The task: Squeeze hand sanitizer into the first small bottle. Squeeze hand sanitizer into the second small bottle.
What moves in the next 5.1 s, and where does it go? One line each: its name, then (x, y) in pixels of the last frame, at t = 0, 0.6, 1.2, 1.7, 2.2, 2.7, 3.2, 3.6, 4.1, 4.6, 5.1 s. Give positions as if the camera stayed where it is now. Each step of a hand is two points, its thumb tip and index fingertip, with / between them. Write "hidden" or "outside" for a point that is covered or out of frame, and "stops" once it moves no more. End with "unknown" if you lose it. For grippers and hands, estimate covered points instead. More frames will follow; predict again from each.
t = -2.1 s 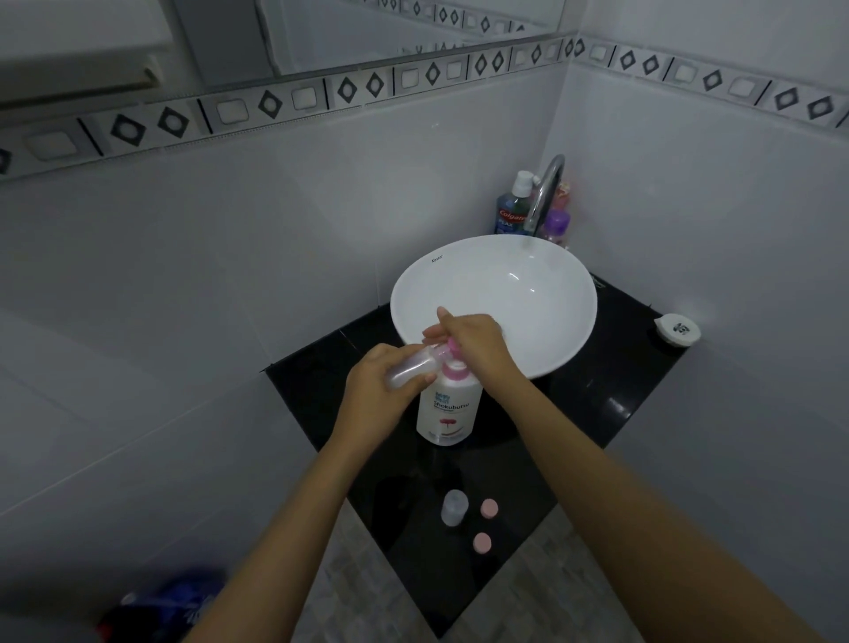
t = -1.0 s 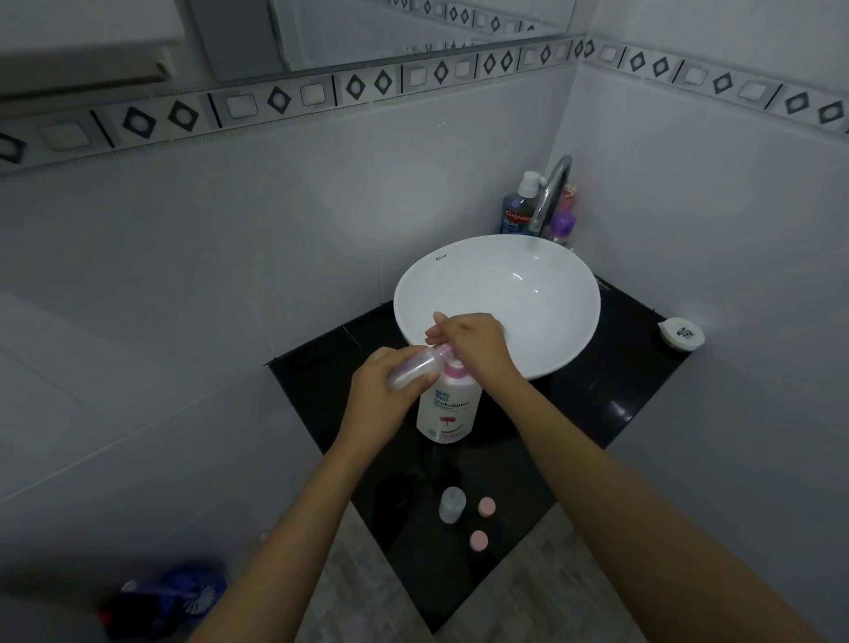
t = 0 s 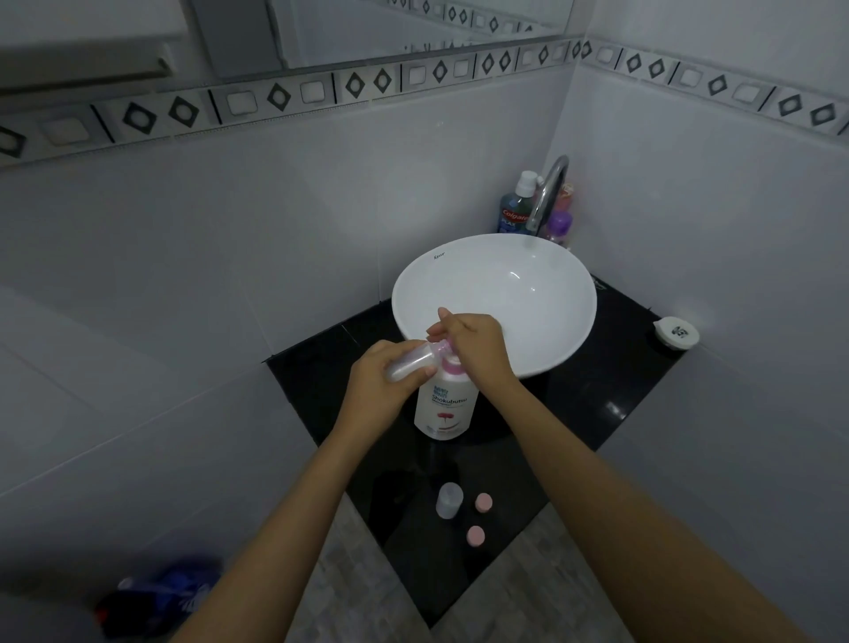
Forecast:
small clear plastic bottle: (411, 362) (412, 358) (411, 359) (411, 366) (419, 365) (420, 369) (416, 372) (406, 456) (413, 492) stops
small clear plastic bottle: (448, 500) (448, 500) (448, 500) (448, 500) (448, 500) (448, 500) (448, 500) (448, 500) (448, 500) (452, 493) (404, 372)
left hand: (432, 362)/(427, 338) (432, 359)/(425, 335) (431, 361)/(426, 337) (431, 368)/(426, 345) (437, 369)/(425, 352) (437, 370)/(425, 353) (429, 373)/(416, 355) (418, 462)/(409, 442) (426, 508)/(422, 473) (459, 502)/(452, 480) (424, 373)/(414, 349)

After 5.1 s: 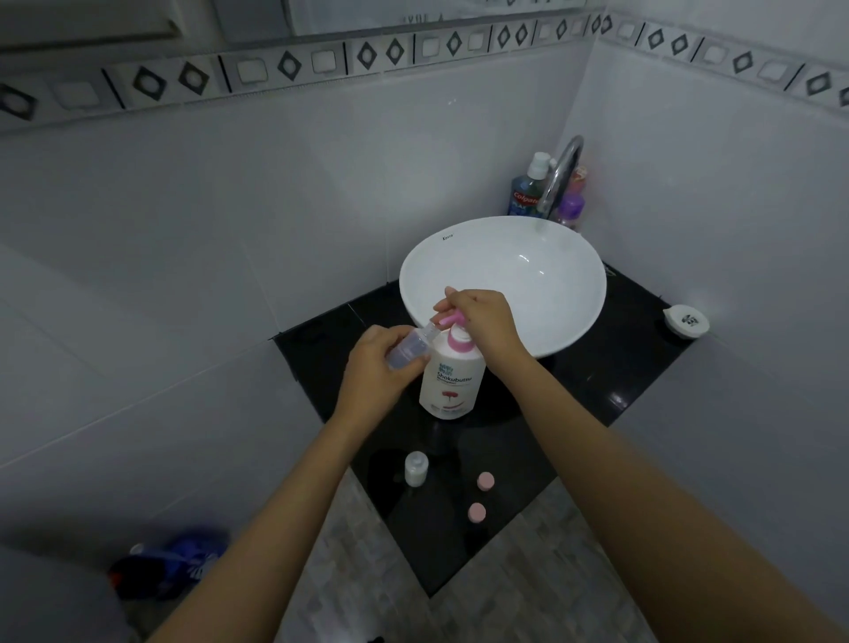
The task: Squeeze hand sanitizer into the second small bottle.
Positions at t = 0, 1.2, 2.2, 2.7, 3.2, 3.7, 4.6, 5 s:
small clear plastic bottle: (410, 349) (419, 333) (418, 330) stops
left hand: (430, 350)/(421, 327) (440, 339)/(431, 319) (437, 338)/(428, 314) (436, 343)/(429, 320) (437, 341)/(431, 316) stops

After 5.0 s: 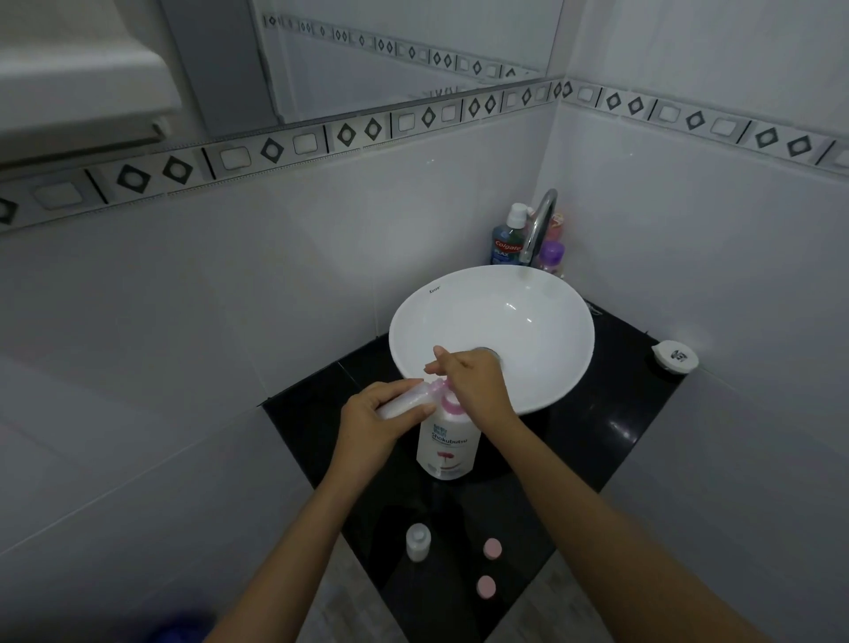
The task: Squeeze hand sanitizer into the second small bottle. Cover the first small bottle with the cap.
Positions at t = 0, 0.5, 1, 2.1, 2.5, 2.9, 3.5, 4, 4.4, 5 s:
small clear plastic bottle: (407, 400) (412, 398) (412, 406) (408, 411) (426, 470) (434, 530) (448, 534) (471, 545) (477, 538) (484, 528)
small pink cap: (492, 548) (492, 548) (492, 548) (492, 548) (492, 548) (492, 548) (509, 532) (521, 546) (526, 540) (533, 533)
left hand: (430, 404)/(424, 379) (436, 403)/(428, 379) (434, 412)/(426, 385) (418, 408)/(413, 383) (437, 485)/(433, 444) (451, 554)/(448, 510) (461, 551)/(467, 515) (488, 562)/(498, 527) (493, 548)/(504, 521) (500, 541)/(510, 511)
right hand: (440, 346)/(426, 367) (443, 347)/(428, 366) (440, 360)/(424, 378) (470, 352)/(461, 365) (505, 463)/(500, 458) (477, 542)/(496, 533) (512, 544)/(502, 509) (517, 520)/(510, 530) (518, 518)/(519, 524) (525, 515)/(526, 520)

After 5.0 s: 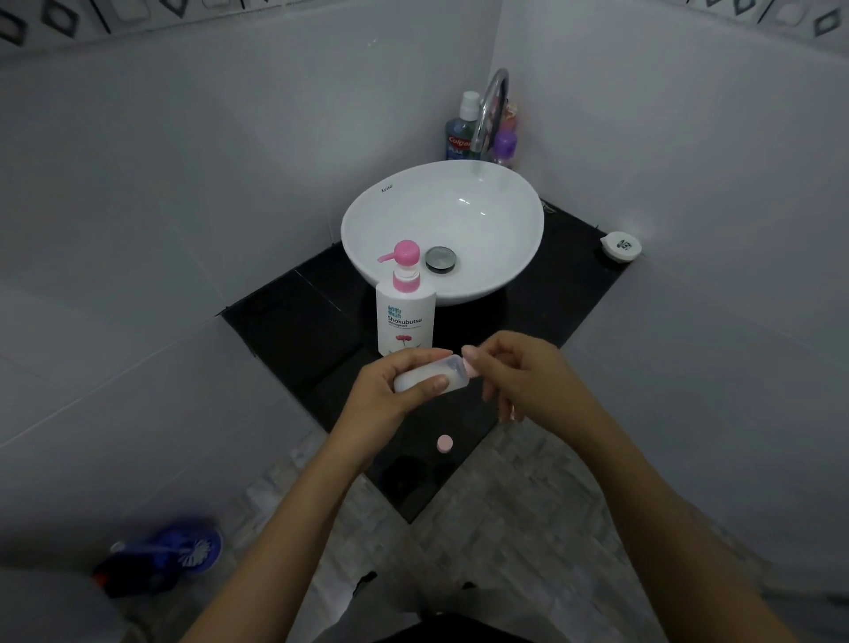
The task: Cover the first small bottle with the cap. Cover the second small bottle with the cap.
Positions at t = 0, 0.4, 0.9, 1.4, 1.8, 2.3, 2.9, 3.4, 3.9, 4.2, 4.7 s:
small clear plastic bottle: (381, 412) (381, 412) (381, 412) (381, 412) (381, 412) (381, 412) (381, 412) (382, 413) (352, 400) (352, 395) (383, 384)
small clear plastic bottle: (432, 375) (429, 373) (425, 375) (427, 373) (431, 377) (422, 412) stops
small pink cap: (471, 366) (470, 359) (468, 363) (469, 358) (471, 362) (430, 391) (420, 398) stops
small pink cap: (444, 443) (444, 443) (444, 443) (444, 443) (444, 443) (444, 443) (444, 443) (444, 443) (440, 443) (446, 421) (428, 347)
left hand: (443, 377)/(452, 352) (440, 371)/(447, 349) (439, 376)/(444, 348) (440, 374)/(443, 348) (447, 378)/(448, 353) (377, 400)/(375, 379) (355, 427)/(353, 407) (390, 434)/(382, 400) (363, 414)/(357, 387) (358, 408)/(350, 378) (379, 391)/(389, 364)
right hand: (464, 351)/(467, 360) (465, 365)/(460, 352) (465, 359)/(460, 364) (469, 355)/(459, 356) (472, 354)/(462, 356) (421, 392)/(421, 392) (416, 404)/(417, 389) (448, 433)/(457, 402) (428, 448)/(440, 435) (443, 419)/(448, 417) (434, 356)/(416, 325)

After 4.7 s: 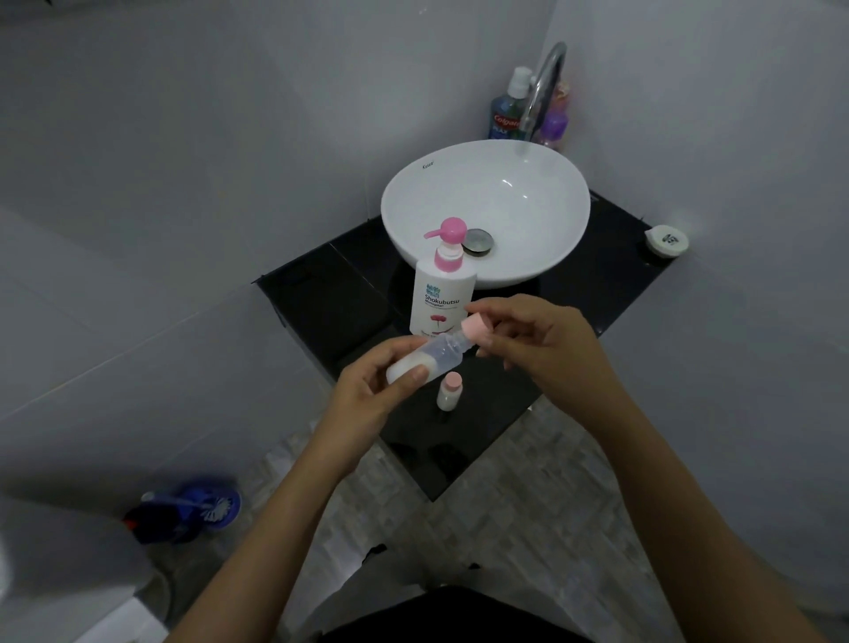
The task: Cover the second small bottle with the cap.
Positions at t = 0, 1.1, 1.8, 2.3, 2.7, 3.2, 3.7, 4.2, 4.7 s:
small clear plastic bottle: (427, 361) (446, 355) (449, 357) (446, 352) (450, 357) (450, 361) (445, 368) (423, 380) (417, 382)
small pink cap: (476, 327) (494, 336) (493, 341) (490, 328) (497, 338) (497, 342) (488, 340) (435, 351) (418, 364)
left hand: (424, 367)/(433, 341) (446, 359)/(458, 338) (450, 357)/(462, 339) (443, 343)/(463, 338) (448, 349)/(468, 340) (449, 352)/(467, 344) (450, 368)/(459, 346) (436, 390)/(433, 362) (424, 396)/(424, 369)
right hand: (481, 337)/(465, 304) (490, 336)/(487, 319) (490, 327)/(492, 351) (485, 340)/(482, 325) (493, 340)/(483, 333) (495, 339)/(484, 337) (485, 336)/(476, 334) (465, 361)/(463, 334) (477, 366)/(474, 349)

